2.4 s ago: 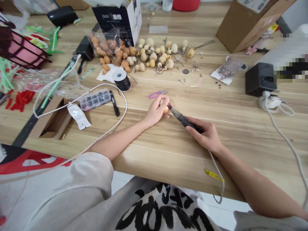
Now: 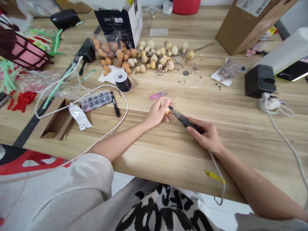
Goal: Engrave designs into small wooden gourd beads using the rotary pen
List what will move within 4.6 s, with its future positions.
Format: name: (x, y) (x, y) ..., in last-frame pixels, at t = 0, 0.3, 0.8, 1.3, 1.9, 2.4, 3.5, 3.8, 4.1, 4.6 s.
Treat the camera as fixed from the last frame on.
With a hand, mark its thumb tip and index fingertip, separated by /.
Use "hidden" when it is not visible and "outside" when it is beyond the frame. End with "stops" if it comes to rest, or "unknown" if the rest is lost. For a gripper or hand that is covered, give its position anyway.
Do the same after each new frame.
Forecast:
left hand: (172, 100)/(171, 103) (171, 99)/(170, 103) (173, 102)/(174, 99) (170, 97)/(173, 99) (167, 94)/(166, 102) (170, 95)/(166, 102) (168, 95)/(165, 104) (167, 93)/(165, 104) (167, 93)/(166, 103) (170, 94)/(168, 103)

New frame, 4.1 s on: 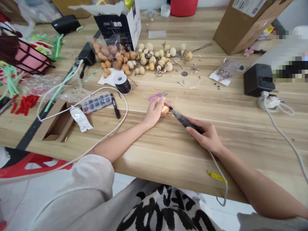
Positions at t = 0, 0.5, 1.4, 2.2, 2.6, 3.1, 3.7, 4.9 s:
left hand: (166, 94)/(165, 104) (169, 95)/(167, 104) (165, 92)/(170, 104) (168, 101)/(167, 95) (172, 105)/(170, 99) (173, 101)/(168, 103) (174, 100)/(169, 106) (171, 99)/(166, 103)

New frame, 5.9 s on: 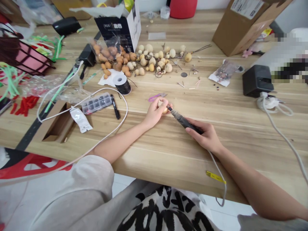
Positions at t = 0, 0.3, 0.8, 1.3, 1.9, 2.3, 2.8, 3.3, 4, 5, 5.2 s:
left hand: (171, 99)/(167, 104) (174, 107)/(170, 109) stops

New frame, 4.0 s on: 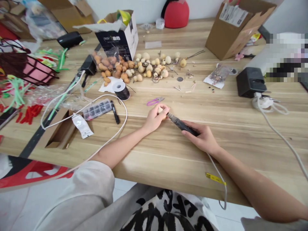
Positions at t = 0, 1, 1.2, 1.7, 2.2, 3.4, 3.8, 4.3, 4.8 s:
left hand: (170, 108)/(167, 111) (171, 111)/(168, 113) (170, 109)/(168, 112) (171, 109)/(169, 111) (171, 108)/(169, 110) (173, 114)/(171, 115) (171, 111)/(172, 109) (169, 108)/(170, 107) (168, 106)/(168, 108)

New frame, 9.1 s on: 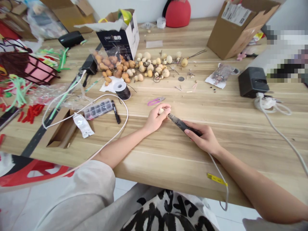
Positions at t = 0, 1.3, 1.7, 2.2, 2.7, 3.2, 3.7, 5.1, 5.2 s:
left hand: (171, 109)/(171, 109) (173, 109)/(171, 112) (171, 111)/(171, 114) (170, 110)/(173, 111) (173, 113)/(172, 114) (172, 111)/(171, 114) (172, 112)/(171, 116) (173, 110)/(172, 113) (173, 109)/(171, 113)

